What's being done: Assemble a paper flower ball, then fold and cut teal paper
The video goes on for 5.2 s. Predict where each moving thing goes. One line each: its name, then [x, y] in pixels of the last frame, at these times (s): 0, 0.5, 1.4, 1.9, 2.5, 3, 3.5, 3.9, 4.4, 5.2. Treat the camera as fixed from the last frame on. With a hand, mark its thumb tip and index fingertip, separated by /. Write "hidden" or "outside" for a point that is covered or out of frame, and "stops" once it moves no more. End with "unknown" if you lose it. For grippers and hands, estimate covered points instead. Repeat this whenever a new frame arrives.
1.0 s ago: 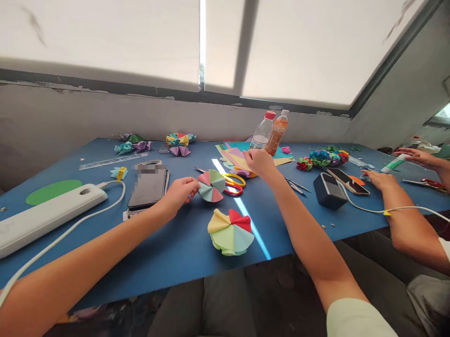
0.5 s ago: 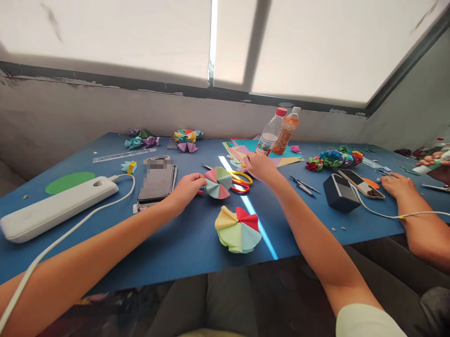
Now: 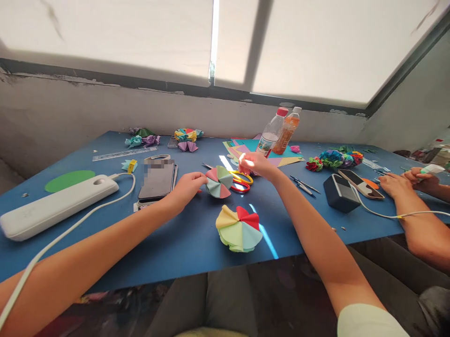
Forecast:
small pastel paper flower section: [219, 182] [218, 181] [217, 180] [219, 179] [224, 180] [225, 182] [225, 187] [226, 191] [238, 180] [236, 187]
large multicolored paper flower ball: [238, 228] [238, 228] [235, 226] [278, 212] [259, 207] [248, 202] [248, 196] [240, 197] [243, 191] [240, 202]
left hand: [211, 181]/[211, 185] [210, 180]/[211, 185] [210, 176]/[207, 183] [226, 187]/[215, 180] [228, 187]/[223, 173] [231, 191]/[232, 179] [232, 200]/[232, 178] [238, 200]/[236, 178] [234, 203]/[232, 171] [229, 210]/[231, 178]
right hand: [241, 165]/[242, 169] [243, 160]/[244, 166] [241, 245]/[232, 216] [297, 201]/[282, 200] [280, 205]/[267, 196] [267, 206]/[260, 192] [263, 207]/[262, 189] [254, 211]/[257, 190] [251, 212]/[259, 192] [250, 222]/[258, 201]

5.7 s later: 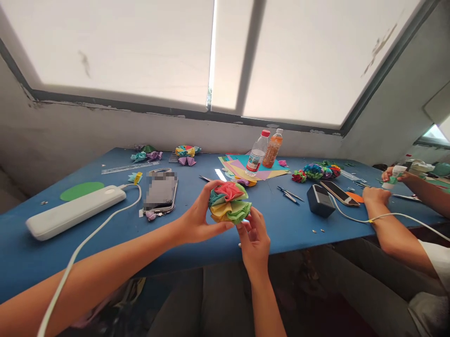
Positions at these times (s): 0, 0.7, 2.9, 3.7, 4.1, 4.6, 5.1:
small pastel paper flower section: [228, 193] [224, 193] [220, 208] [228, 211] [229, 201] hidden hidden
large multicolored paper flower ball: [230, 204] [226, 206] [220, 223] [226, 224] [228, 210] [229, 202] [225, 192]
left hand: [229, 222]/[225, 184] [216, 201]/[219, 190] [222, 192]/[230, 193] [215, 190]/[225, 198] [216, 192]/[234, 200] [225, 195]/[226, 190] [223, 195]/[218, 185]
right hand: [238, 223]/[244, 206] [236, 225]/[242, 207] [262, 205]/[233, 203] [269, 221]/[240, 209] [243, 212]/[245, 202] [223, 216]/[234, 197] [229, 205]/[235, 193]

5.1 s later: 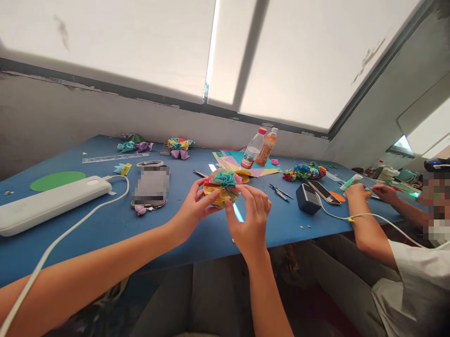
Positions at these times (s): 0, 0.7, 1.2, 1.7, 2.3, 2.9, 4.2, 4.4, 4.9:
large multicolored paper flower ball: [223, 188] [221, 185] [225, 189] [222, 193] [219, 193] [224, 193] [223, 198] [224, 200] [227, 202]
left hand: [221, 191]/[215, 181] [220, 190]/[211, 178] [224, 195]/[213, 181] [223, 193]/[211, 179] [221, 189]/[207, 176] [227, 195]/[217, 186] [220, 194]/[223, 181] [225, 211]/[223, 180] [224, 188]/[232, 191]
right hand: [227, 201]/[234, 189] [226, 202]/[230, 192] [227, 204]/[226, 200] [227, 208]/[228, 208] [222, 209]/[225, 207] [226, 205]/[225, 194] [238, 202]/[233, 199] [236, 204]/[234, 197] [243, 200]/[236, 197]

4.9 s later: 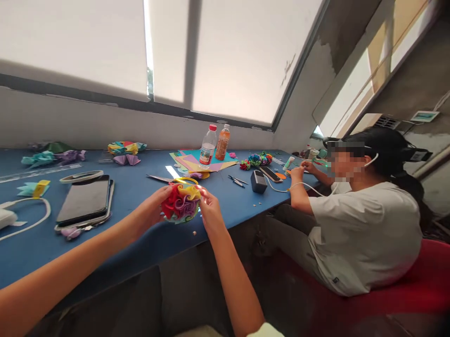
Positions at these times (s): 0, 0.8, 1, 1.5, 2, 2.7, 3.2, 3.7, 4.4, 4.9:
large multicolored paper flower ball: [181, 200] [157, 184] [149, 182] [155, 185] [153, 190] [147, 199] [147, 200] [151, 199] [153, 191] [158, 192]
left hand: [174, 187]/[186, 189] [146, 170]/[159, 169] [145, 170]/[147, 169] [147, 171]/[153, 175] [140, 171]/[159, 180] [144, 181]/[150, 186] [143, 183]/[148, 188] unknown
right hand: [196, 195]/[192, 194] [172, 162]/[161, 180] [178, 164]/[164, 171] [168, 170]/[163, 168] [168, 175]/[155, 170] [150, 191]/[142, 180] [148, 192]/[141, 185] [164, 180]/[150, 176] [146, 192]/[164, 165] [156, 183]/[164, 173]

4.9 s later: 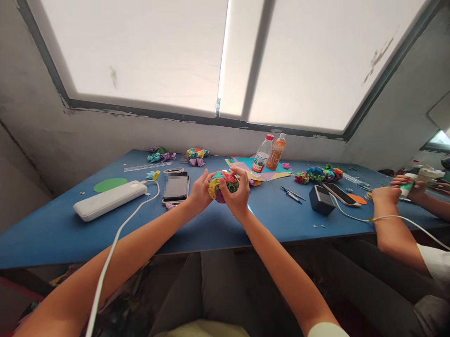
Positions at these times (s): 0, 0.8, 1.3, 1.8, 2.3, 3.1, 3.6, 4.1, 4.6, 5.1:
large multicolored paper flower ball: [223, 186] [223, 186] [226, 177] [230, 184] [229, 188] [222, 180] [225, 182] [229, 180] [225, 185] [226, 185]
left hand: [210, 166]/[224, 171] [225, 181]/[215, 165] [229, 180]/[221, 165] [234, 195]/[228, 172] [225, 179]/[227, 176] [216, 170]/[225, 174] [224, 175]/[223, 168] [227, 180]/[221, 174] [225, 183]/[223, 179] [223, 182]/[225, 179]
right hand: [223, 178]/[229, 171] [239, 170]/[225, 176] [244, 168]/[235, 171] [248, 170]/[233, 172] [245, 171]/[234, 176] [247, 171]/[234, 172] [229, 175]/[220, 180] [243, 168]/[236, 171] [226, 175]/[226, 169] [241, 168]/[234, 165]

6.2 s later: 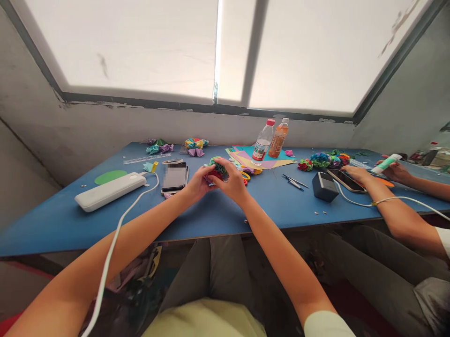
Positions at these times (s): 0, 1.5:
left hand: [215, 166]/[217, 168] [205, 160]/[212, 167]
right hand: [211, 176]/[212, 161] [225, 165]/[229, 156]

